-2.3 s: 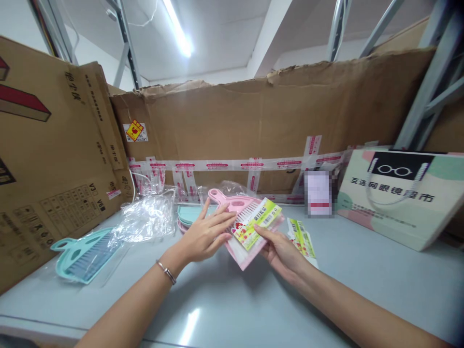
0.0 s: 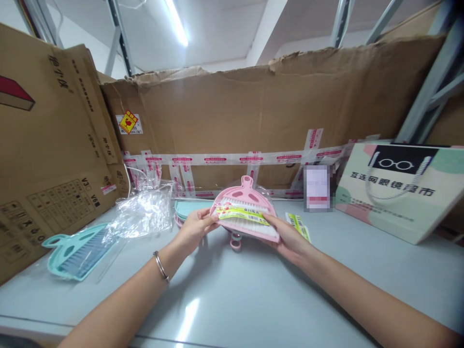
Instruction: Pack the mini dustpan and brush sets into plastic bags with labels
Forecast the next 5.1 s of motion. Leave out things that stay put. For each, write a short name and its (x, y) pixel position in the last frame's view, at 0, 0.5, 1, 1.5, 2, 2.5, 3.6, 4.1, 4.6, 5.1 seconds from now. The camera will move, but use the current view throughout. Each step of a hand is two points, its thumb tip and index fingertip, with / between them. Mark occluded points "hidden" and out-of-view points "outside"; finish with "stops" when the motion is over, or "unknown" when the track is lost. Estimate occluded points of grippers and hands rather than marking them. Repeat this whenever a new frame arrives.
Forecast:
pink dustpan and brush set: (244, 207) (241, 207) (238, 204) (240, 194) (241, 207) (241, 206) stops
yellow-green paper label: (243, 216) (239, 217) (238, 205) (240, 202) (251, 218) (242, 218) (242, 211) (243, 213) (253, 224) (259, 253)
clear plastic bag: (244, 201) (241, 203) (238, 202) (240, 196) (241, 209) (242, 210) (242, 215) (242, 215) (242, 214) (239, 213)
left hand: (222, 215)/(224, 211) (221, 213)/(218, 207) (218, 205)/(215, 204) (219, 210)/(208, 200) (237, 241)/(248, 228) (218, 219)/(233, 224) (219, 218)/(226, 216) (218, 220)/(224, 220) (221, 224)/(226, 226) (228, 231)/(235, 231)
right hand: (260, 214)/(255, 212) (257, 216)/(252, 212) (255, 223)/(249, 213) (260, 219)/(257, 215) (260, 220)/(258, 215) (258, 220)/(255, 217) stops

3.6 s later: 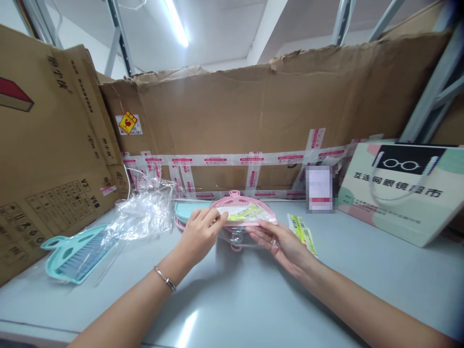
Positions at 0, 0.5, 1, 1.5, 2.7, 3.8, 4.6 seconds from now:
pink dustpan and brush set: (241, 210) (242, 209) (243, 211) (239, 211) (278, 275) (274, 274) (273, 268)
yellow-green paper label: (243, 213) (244, 215) (254, 226) (260, 257) (294, 346) (270, 300) (271, 303)
clear plastic bag: (243, 217) (243, 217) (243, 215) (240, 214) (280, 286) (275, 285) (275, 279)
left hand: (219, 220)/(227, 218) (218, 222)/(225, 222) (221, 227)/(227, 228) (228, 233)/(236, 234) (244, 304)/(250, 289) (246, 310)/(255, 298) outside
right hand: (258, 222)/(258, 220) (257, 223)/(254, 219) (259, 224)/(259, 218) (256, 224)/(258, 221) (327, 329)/(313, 305) (309, 314)/(288, 301) (307, 320)/(292, 311)

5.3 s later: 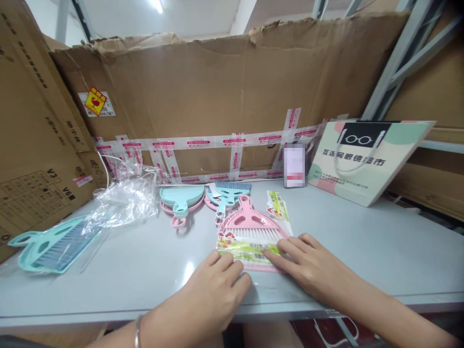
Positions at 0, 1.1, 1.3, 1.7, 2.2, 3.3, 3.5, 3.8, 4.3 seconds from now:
pink dustpan and brush set: (251, 232) (255, 245) (256, 245) (251, 237) (238, 190) hidden hidden (346, 201) (346, 201)
yellow-green paper label: (250, 250) (258, 263) (258, 264) (252, 259) (237, 214) hidden hidden (357, 211) (357, 211)
clear plastic bag: (252, 241) (256, 251) (257, 250) (253, 241) (238, 195) hidden hidden (349, 203) (349, 203)
left hand: (238, 286)/(240, 288) (230, 287)/(234, 295) (226, 266)/(225, 275) (219, 256)/(214, 253) (215, 211)/(212, 199) (212, 209)/(215, 211) (209, 209)/(213, 211) (174, 201)/(183, 199) unknown
right hand: (283, 260)/(265, 252) (302, 274)/(299, 276) (293, 260)/(301, 270) (290, 255)/(296, 253) (252, 205)/(248, 193) unknown

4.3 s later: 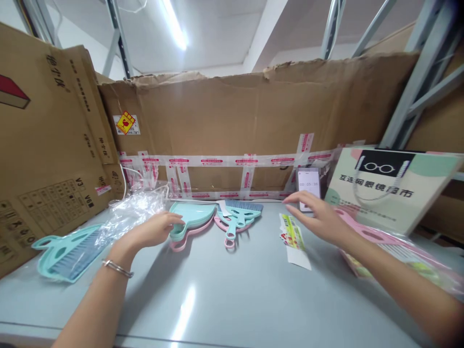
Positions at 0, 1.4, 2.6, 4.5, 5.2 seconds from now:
mint green dustpan: hidden (237, 244) (212, 241) (230, 255) (226, 247)
mint brush with blue bristles: (239, 216) (239, 216) (269, 204) (290, 193) (271, 203)
right hand: (288, 207)/(285, 206) (253, 224)/(251, 223) (278, 181)/(270, 184) (296, 191)/(292, 181) (295, 204)/(291, 202)

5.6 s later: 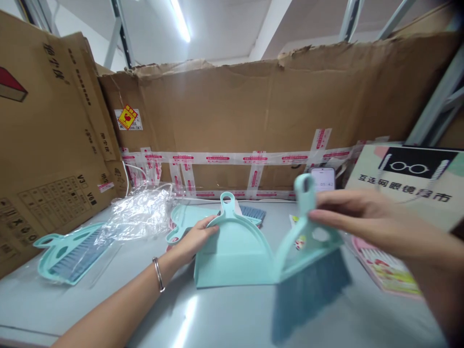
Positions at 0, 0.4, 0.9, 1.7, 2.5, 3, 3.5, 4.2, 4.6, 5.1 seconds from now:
mint green dustpan: (232, 248) (239, 252) (241, 261) (239, 263) (243, 242) (240, 236) (235, 221) (228, 211) (238, 215) (245, 216)
mint brush with blue bristles: (309, 259) (238, 245) (239, 252) (237, 255) (241, 236) (240, 231) (235, 215) (226, 205) (235, 208) (241, 209)
yellow-green paper label: (298, 232) (298, 232) (298, 232) (298, 232) (305, 236) (301, 222) (244, 230) (231, 216) (240, 223) (248, 218)
left hand: (222, 227)/(224, 217) (230, 225)/(230, 215) (234, 225)/(234, 237) (233, 220)/(235, 225) (228, 227)/(231, 217) (224, 222)/(229, 220) (212, 209)/(223, 210) (220, 214)/(209, 198) (228, 220)/(221, 202) (158, 210)/(158, 209)
right hand: (310, 216)/(317, 218) (237, 214)/(239, 214) (233, 222)/(234, 225) (233, 221)/(236, 233) (296, 222)/(296, 215) (304, 206)/(302, 206) (251, 216)/(259, 220) (265, 208)/(280, 224) (245, 224)/(244, 221) (252, 220)/(252, 218)

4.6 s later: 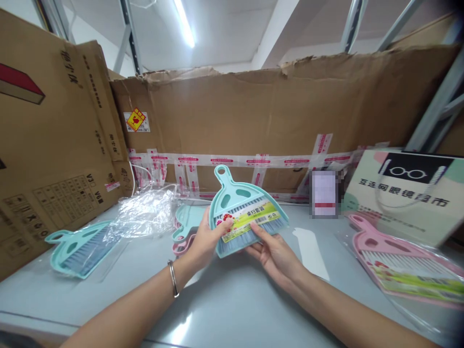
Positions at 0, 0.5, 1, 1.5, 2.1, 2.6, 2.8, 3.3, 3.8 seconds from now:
mint green dustpan: (243, 215) (249, 216) (234, 239) (244, 227) (252, 212) (242, 211) (244, 214) (236, 214) (239, 206)
mint brush with blue bristles: (240, 208) (245, 209) (231, 233) (241, 220) (250, 207) (240, 205) (242, 207) (235, 208) (238, 203)
yellow-green paper label: (246, 220) (253, 216) (241, 236) (243, 229) (250, 217) (245, 217) (247, 220) (240, 211) (241, 204)
clear plastic bag: (154, 205) (151, 204) (204, 193) (235, 197) (243, 195) (236, 192) (239, 195) (235, 200) (239, 209)
left hand: (233, 218)/(226, 202) (164, 209)/(164, 208) (204, 204)/(205, 206) (223, 220)/(230, 221) (237, 224)/(207, 191) (236, 222)/(226, 208) (237, 225)/(226, 211) (226, 214)/(222, 212) (226, 216)/(221, 214)
right hand: (249, 223)/(248, 220) (256, 220)/(255, 218) (245, 235)/(240, 233) (249, 229)/(247, 226) (260, 220)/(260, 215) (263, 216)/(277, 213) (261, 213)/(278, 202) (261, 220)/(255, 214) (260, 218)/(258, 217)

